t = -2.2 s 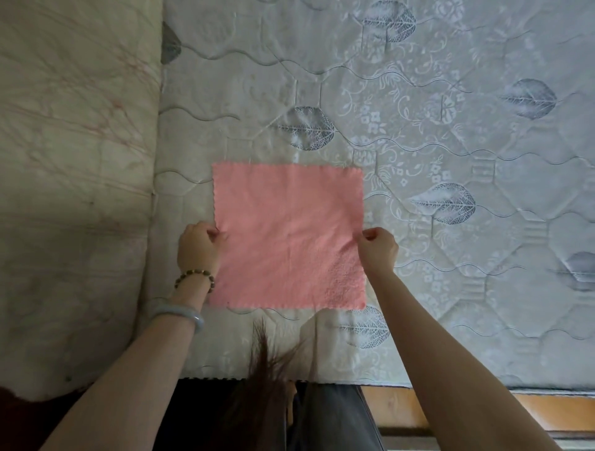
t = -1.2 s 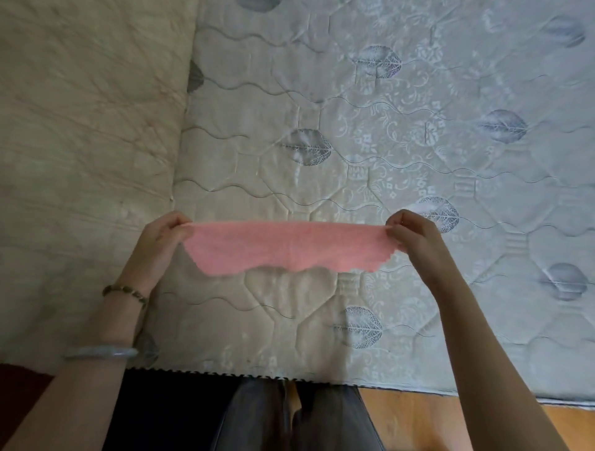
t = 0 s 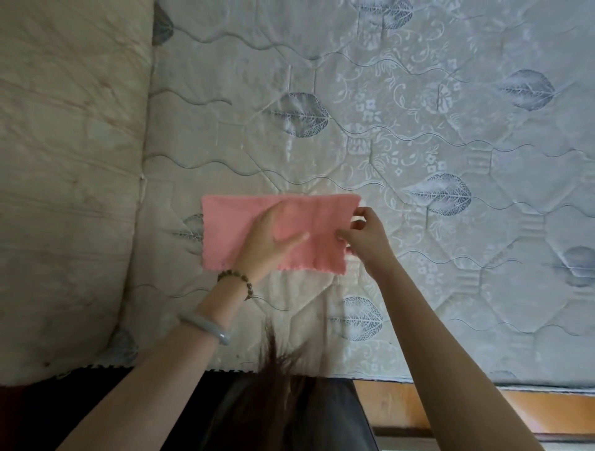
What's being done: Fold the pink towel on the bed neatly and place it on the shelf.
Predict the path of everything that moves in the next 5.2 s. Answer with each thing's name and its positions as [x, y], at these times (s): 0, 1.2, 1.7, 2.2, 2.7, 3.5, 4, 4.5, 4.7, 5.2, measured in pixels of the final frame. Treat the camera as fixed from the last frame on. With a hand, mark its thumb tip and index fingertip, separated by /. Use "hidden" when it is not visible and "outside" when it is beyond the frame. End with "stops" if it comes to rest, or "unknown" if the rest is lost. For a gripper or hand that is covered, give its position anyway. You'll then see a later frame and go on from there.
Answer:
pink towel: [290, 226] [240, 233] [242, 234] [244, 233] [257, 222] hidden hidden hidden hidden hidden
left hand: [307, 234]/[286, 202] [211, 219]/[194, 206] [243, 249]/[230, 208] [218, 227]/[202, 223] [231, 203]/[228, 211] unknown
right hand: [338, 234]/[346, 216] [274, 232]/[266, 214] [250, 240]/[255, 209] [275, 230]/[286, 215] [286, 223]/[290, 218] unknown

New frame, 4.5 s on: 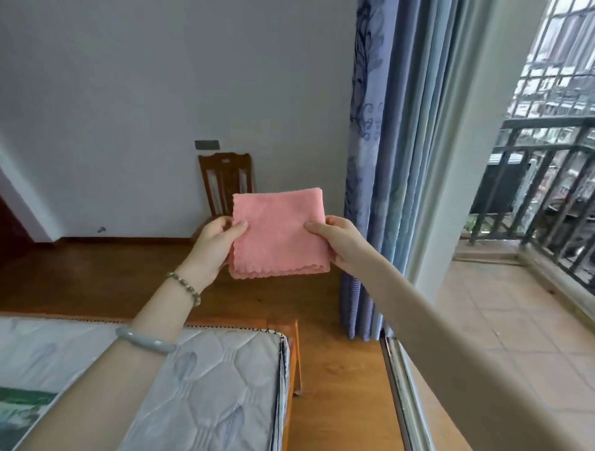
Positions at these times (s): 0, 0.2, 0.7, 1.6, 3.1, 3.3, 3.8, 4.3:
pink towel: [279, 233] [290, 208] [305, 174] [238, 151] [49, 142] [24, 146] outside outside
left hand: [247, 220]/[248, 219] [265, 195]/[265, 197] [289, 166]/[289, 167] [219, 155]/[220, 160] [22, 167]/[24, 171] outside outside outside
right hand: [304, 223]/[307, 226] [312, 199]/[314, 203] [319, 168]/[320, 172] [240, 154]/[239, 155] [46, 163]/[44, 167] [23, 169]/[21, 173] outside outside

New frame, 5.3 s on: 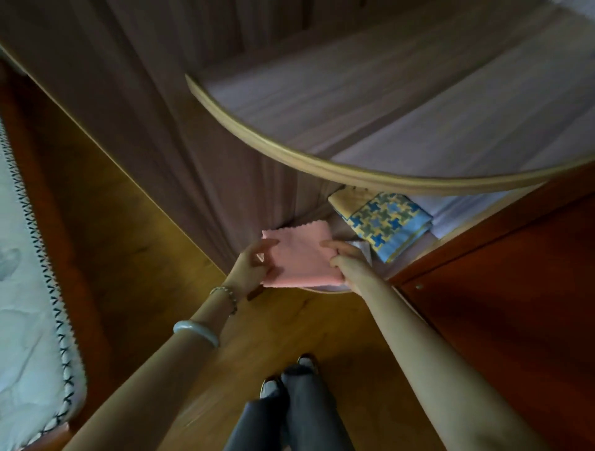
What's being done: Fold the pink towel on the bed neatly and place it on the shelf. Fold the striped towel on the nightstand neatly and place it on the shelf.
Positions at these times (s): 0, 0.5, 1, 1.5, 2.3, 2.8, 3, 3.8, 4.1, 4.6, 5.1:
pink towel: [299, 255] [285, 255] [284, 250] [283, 255] [283, 255] [283, 255] hidden hidden hidden hidden hidden
left hand: [268, 270]/[278, 246] [265, 265]/[269, 237] [278, 264]/[263, 241] [295, 268]/[288, 240] [72, 289]/outside unknown
right hand: [333, 264]/[318, 245] [317, 261]/[307, 243] [315, 255]/[304, 241] [290, 255]/[291, 239] [67, 288]/[74, 171] unknown

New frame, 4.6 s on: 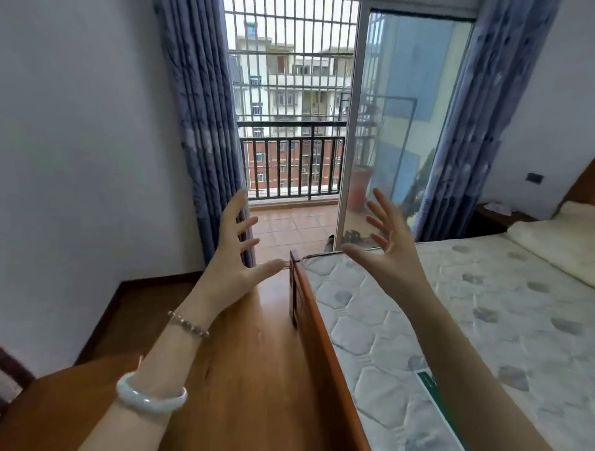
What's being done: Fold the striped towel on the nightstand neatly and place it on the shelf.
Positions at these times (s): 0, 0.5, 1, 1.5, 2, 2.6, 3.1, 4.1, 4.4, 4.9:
left hand: [293, 260]/[246, 185] [244, 189]/[224, 151] [257, 166]/[247, 146] [281, 152]/[276, 138] [309, 143]/[312, 132] [368, 149]/[375, 140] [419, 151]/[425, 141] [501, 158]/[503, 148] [515, 161]/[517, 150] [511, 179]/[516, 168]
right hand: [338, 247]/[372, 187] [275, 184]/[293, 154] [279, 172]/[295, 155] [297, 155]/[308, 142] [322, 149]/[336, 141] [377, 153]/[393, 147] [431, 151]/[446, 144] [511, 154]/[527, 149] [521, 157]/[536, 153] [527, 174]/[539, 170]

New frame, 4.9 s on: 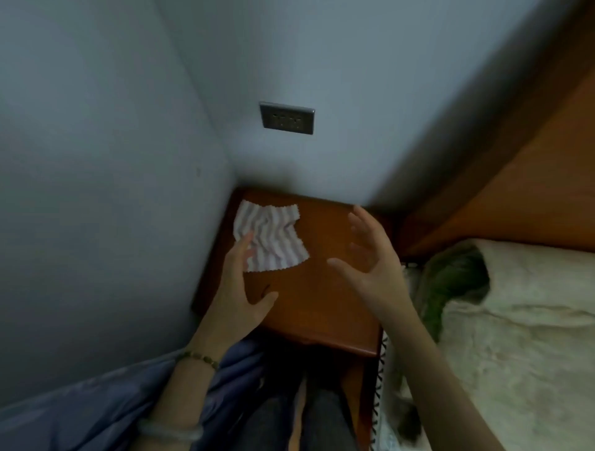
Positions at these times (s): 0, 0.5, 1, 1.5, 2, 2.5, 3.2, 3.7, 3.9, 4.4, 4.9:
purple and white striped towel: [270, 236] [270, 236] [268, 238] [280, 236] [306, 198] [321, 263] [323, 266] [322, 265] [323, 264] [326, 265] [329, 265]
left hand: [278, 290]/[251, 233] [266, 255]/[253, 228] [257, 277]/[248, 263] [251, 234]/[250, 234] [256, 192]/[260, 186] [282, 290]/[286, 288] [288, 256]/[282, 251] [291, 253]/[278, 239] [317, 268]/[312, 248] [320, 276]/[313, 254] [334, 271]/[325, 251]
right hand: [328, 257]/[353, 205] [302, 241]/[304, 216] [309, 265]/[302, 254] [311, 224]/[310, 218] [358, 182]/[349, 174] [367, 286]/[355, 285] [360, 251]/[363, 252] [355, 245]/[366, 235] [334, 260]/[332, 245] [341, 265]/[343, 248] [356, 264]/[361, 267]

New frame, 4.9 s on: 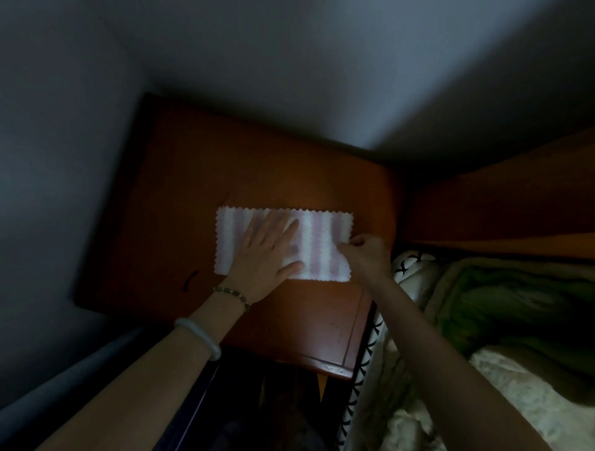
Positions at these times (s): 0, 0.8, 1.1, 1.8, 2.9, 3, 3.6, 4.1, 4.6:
purple and white striped towel: [297, 244] [236, 242] [224, 245] [221, 245] [226, 244] [226, 246] [274, 247] hidden hidden
left hand: [301, 259]/[293, 222] [215, 241]/[213, 215] [201, 235]/[203, 214] [191, 234]/[182, 217] [215, 236]/[196, 222] [216, 237]/[190, 231] [255, 234]/[260, 212] unknown
right hand: [339, 246]/[347, 253] [280, 259]/[269, 244] [241, 260]/[248, 230] [238, 262]/[245, 226] [244, 246]/[261, 229] [241, 248]/[259, 238] [292, 254]/[300, 243] unknown

